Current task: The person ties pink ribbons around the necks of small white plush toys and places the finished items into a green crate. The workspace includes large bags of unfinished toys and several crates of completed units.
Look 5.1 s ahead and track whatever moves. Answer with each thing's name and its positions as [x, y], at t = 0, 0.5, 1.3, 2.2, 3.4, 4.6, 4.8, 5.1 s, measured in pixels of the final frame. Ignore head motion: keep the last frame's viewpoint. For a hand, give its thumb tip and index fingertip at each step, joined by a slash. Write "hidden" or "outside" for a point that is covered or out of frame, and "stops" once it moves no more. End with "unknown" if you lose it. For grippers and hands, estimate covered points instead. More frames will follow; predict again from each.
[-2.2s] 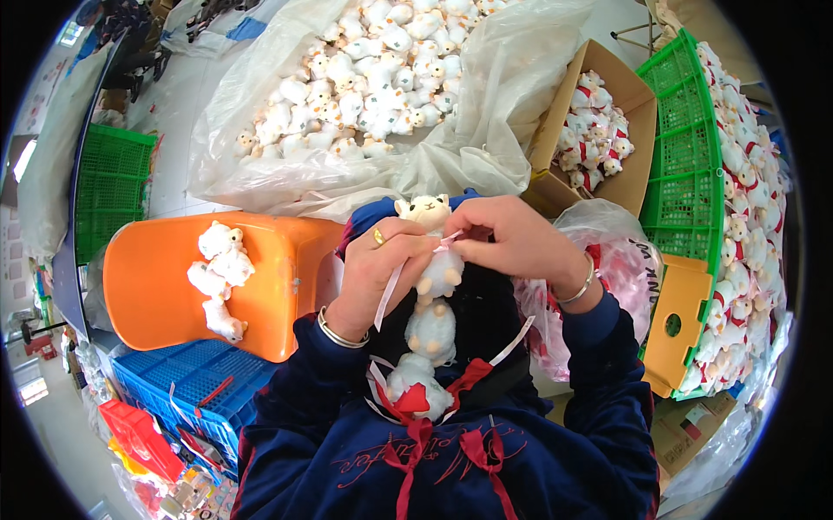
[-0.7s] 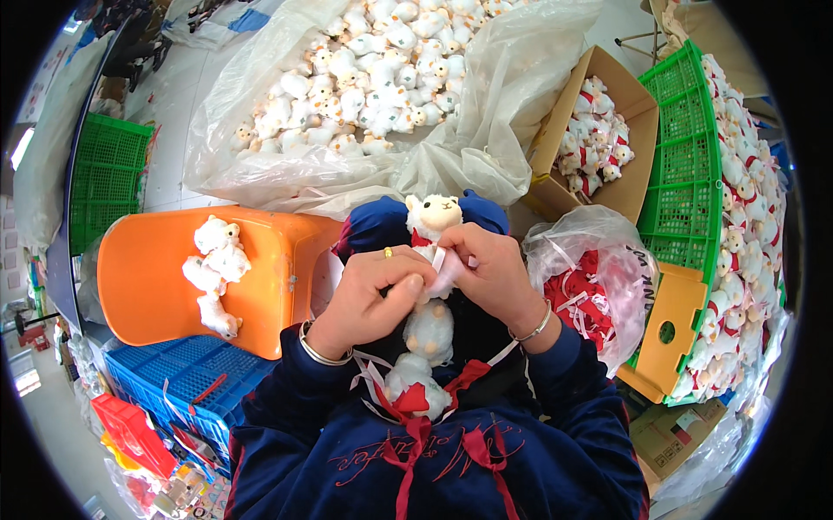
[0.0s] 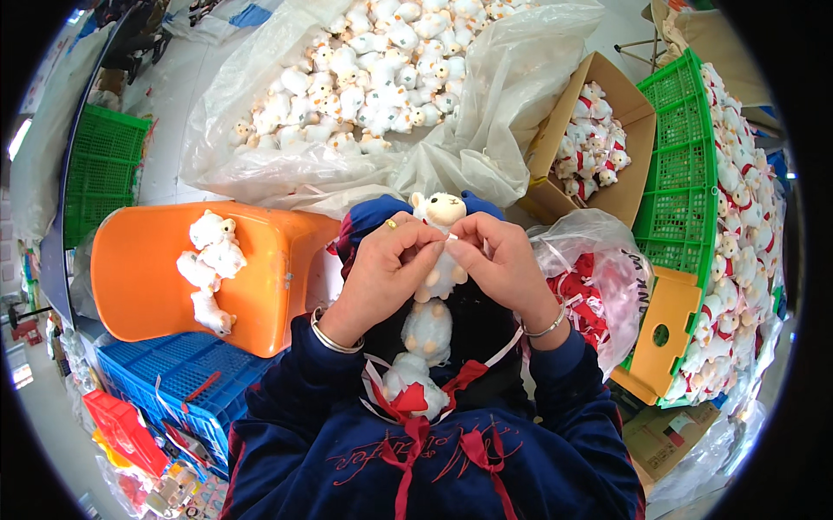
pink ribbon with red cape: [446, 238] [453, 233] [459, 230] [468, 240] stops
left hand: [440, 249]/[442, 243] [445, 245]/[444, 236] [458, 241]/[463, 227] [459, 250]/[460, 240] [456, 258]/[455, 253] stops
right hand: [451, 248]/[454, 243] [457, 233]/[459, 239] [467, 229]/[464, 233] [481, 228]/[479, 228] [529, 259]/[527, 264] [475, 261]/[471, 259] [470, 253]/[469, 251] [474, 250]/[472, 243]

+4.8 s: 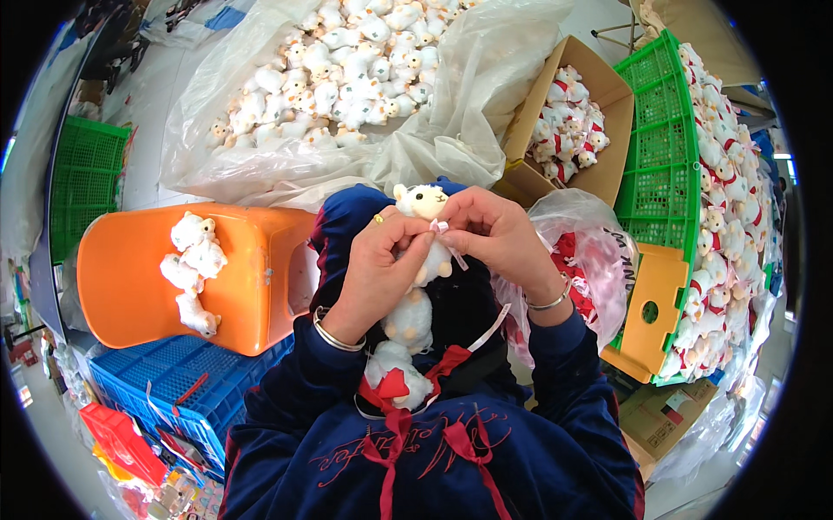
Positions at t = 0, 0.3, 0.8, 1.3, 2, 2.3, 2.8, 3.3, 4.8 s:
pink ribbon with red cape: [437, 227] [438, 227] [447, 243] [433, 231] [432, 235] [444, 230] [441, 227] [445, 222] [440, 227]
right hand: [444, 234]/[442, 232] [447, 231]/[445, 224] [448, 224]/[450, 229] [442, 236]/[441, 228] [445, 245]/[440, 232] [476, 201]/[479, 175] [443, 240]/[448, 233] [442, 234]/[446, 238] [441, 238]/[450, 229]

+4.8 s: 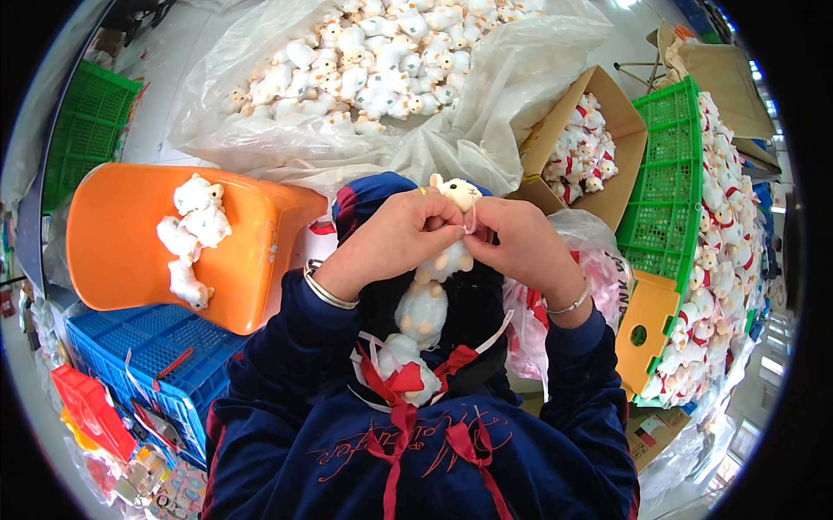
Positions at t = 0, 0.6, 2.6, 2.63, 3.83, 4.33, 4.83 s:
right hand: [467, 238]/[477, 230] [464, 240]/[470, 232] [467, 239]/[478, 240] [467, 239]/[478, 240] [479, 235]/[476, 225] [478, 230]/[480, 223] [486, 221]/[487, 219]

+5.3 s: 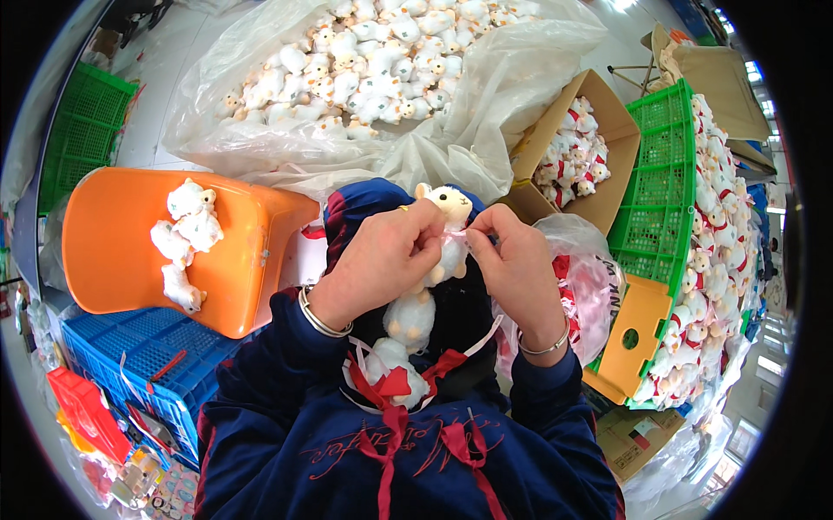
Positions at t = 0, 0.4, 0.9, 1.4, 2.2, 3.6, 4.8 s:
left hand: [437, 238]/[432, 232] [447, 234]/[432, 238] [443, 220]/[427, 230] [426, 227]/[417, 235] [442, 238]/[418, 239] stops
right hand: [471, 235]/[479, 234] [467, 230]/[469, 234] [459, 226]/[459, 233] [463, 225]/[457, 236] [457, 236]/[454, 244] [461, 225]/[456, 233] [458, 228]/[459, 236]

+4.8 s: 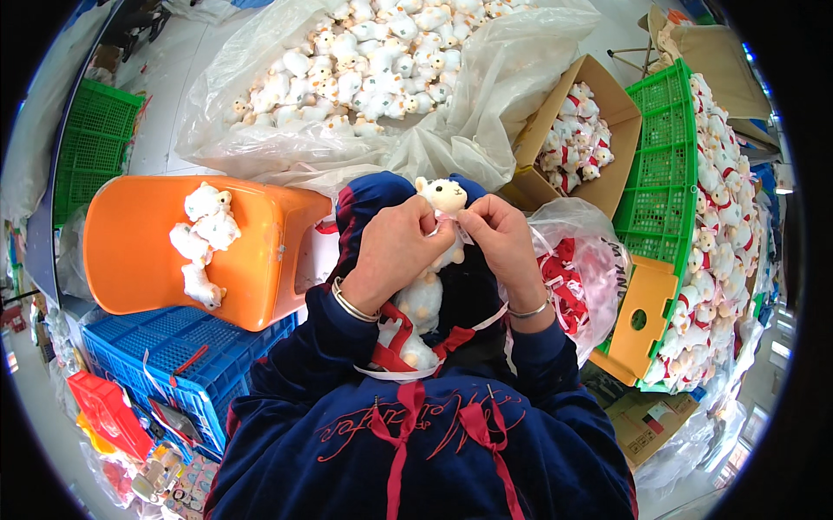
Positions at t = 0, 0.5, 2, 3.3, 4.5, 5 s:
left hand: [446, 224]/[421, 230] [446, 221]/[415, 224] [440, 229]/[421, 228] [424, 242]/[424, 231] [428, 227]/[426, 233] [426, 227]/[424, 234]
right hand: [461, 214]/[462, 222] [456, 236]/[461, 247] [460, 227]/[458, 218] [457, 224]/[459, 234] [454, 235]/[452, 223] [451, 231]/[450, 221]

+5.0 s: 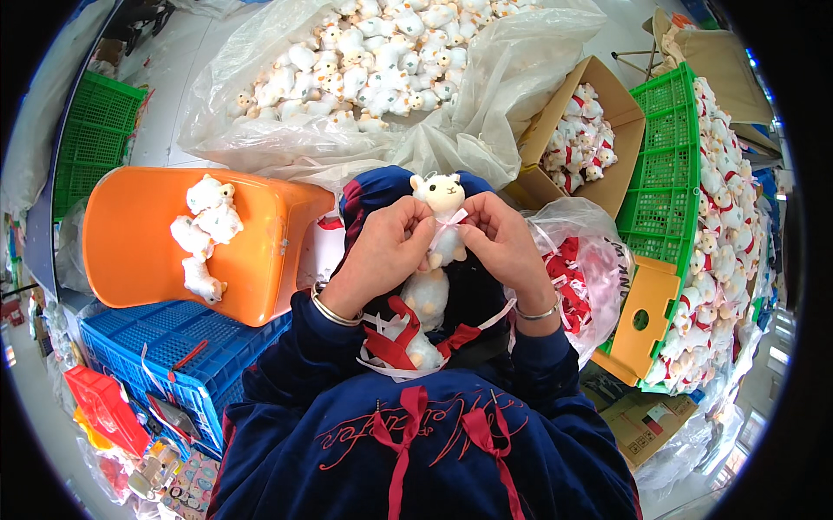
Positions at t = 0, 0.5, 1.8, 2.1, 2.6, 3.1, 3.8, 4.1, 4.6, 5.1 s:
white plush alpaca toy: [441, 222] [442, 221] [436, 226] [433, 228] [436, 228] [442, 224] [459, 227] [465, 224] [470, 228] [456, 231]
pink ribbon with red cape: [446, 222] [446, 222] [440, 227] [438, 228] [440, 230] [443, 229] [459, 237] [466, 234] [470, 240] [461, 243]
left hand: [433, 222]/[431, 229] [437, 228]/[434, 226] [427, 227]/[424, 234] [427, 227]/[421, 238] [429, 231]/[421, 241] [432, 258]/[414, 237] [447, 264]/[431, 234] [452, 263]/[442, 224] [451, 243]/[445, 239] [464, 234]/[450, 208]
right hand: [458, 227]/[457, 217] [460, 213]/[463, 217] [460, 214]/[459, 225] [452, 222]/[455, 225] [453, 219]/[454, 223] [449, 254]/[466, 220] [453, 264]/[479, 226] [456, 273]/[487, 218] [456, 270]/[486, 238] [453, 276]/[478, 252]

